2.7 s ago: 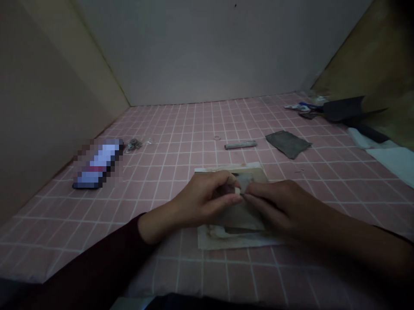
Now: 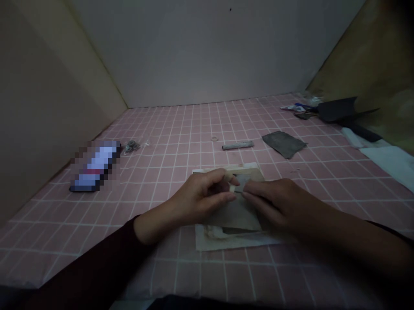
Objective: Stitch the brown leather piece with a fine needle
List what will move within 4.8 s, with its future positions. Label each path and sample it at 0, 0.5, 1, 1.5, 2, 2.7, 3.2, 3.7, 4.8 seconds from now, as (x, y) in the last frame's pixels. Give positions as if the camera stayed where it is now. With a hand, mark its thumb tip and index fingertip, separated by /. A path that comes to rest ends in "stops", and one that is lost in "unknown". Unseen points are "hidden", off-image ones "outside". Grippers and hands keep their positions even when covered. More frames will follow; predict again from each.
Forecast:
right hand: (247, 198)/(257, 209) (249, 198)/(256, 207) (247, 203)/(265, 220) (247, 199)/(265, 215) (245, 201)/(261, 216) (246, 197)/(257, 208) (246, 198)/(257, 209) (247, 198)/(258, 210) (245, 201)/(259, 215)

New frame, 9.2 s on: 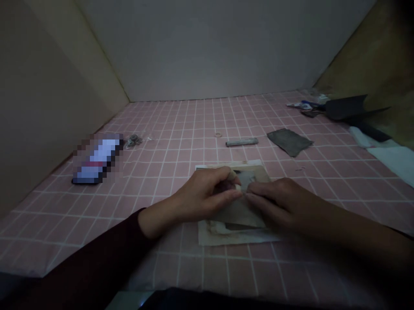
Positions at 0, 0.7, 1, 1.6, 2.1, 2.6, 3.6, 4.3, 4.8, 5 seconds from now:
right hand: (248, 198)/(263, 213) (248, 199)/(262, 214) (247, 199)/(261, 214) (249, 199)/(263, 215) (247, 200)/(261, 214) (248, 200)/(267, 218) (250, 200)/(267, 218) (252, 200)/(267, 217) (252, 199)/(269, 216) (252, 201)/(268, 220)

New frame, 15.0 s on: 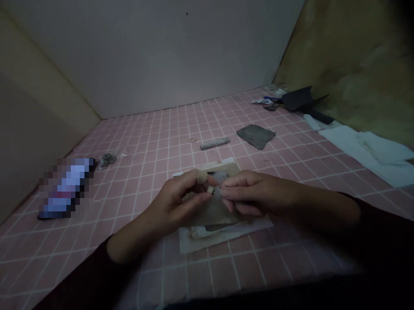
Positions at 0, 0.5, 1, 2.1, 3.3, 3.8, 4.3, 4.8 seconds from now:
right hand: (220, 192)/(231, 212) (221, 195)/(232, 213) (220, 198)/(233, 213) (221, 196)/(232, 214) (220, 193)/(232, 214) (220, 193)/(233, 215) (222, 190)/(233, 213) (223, 198)/(228, 205)

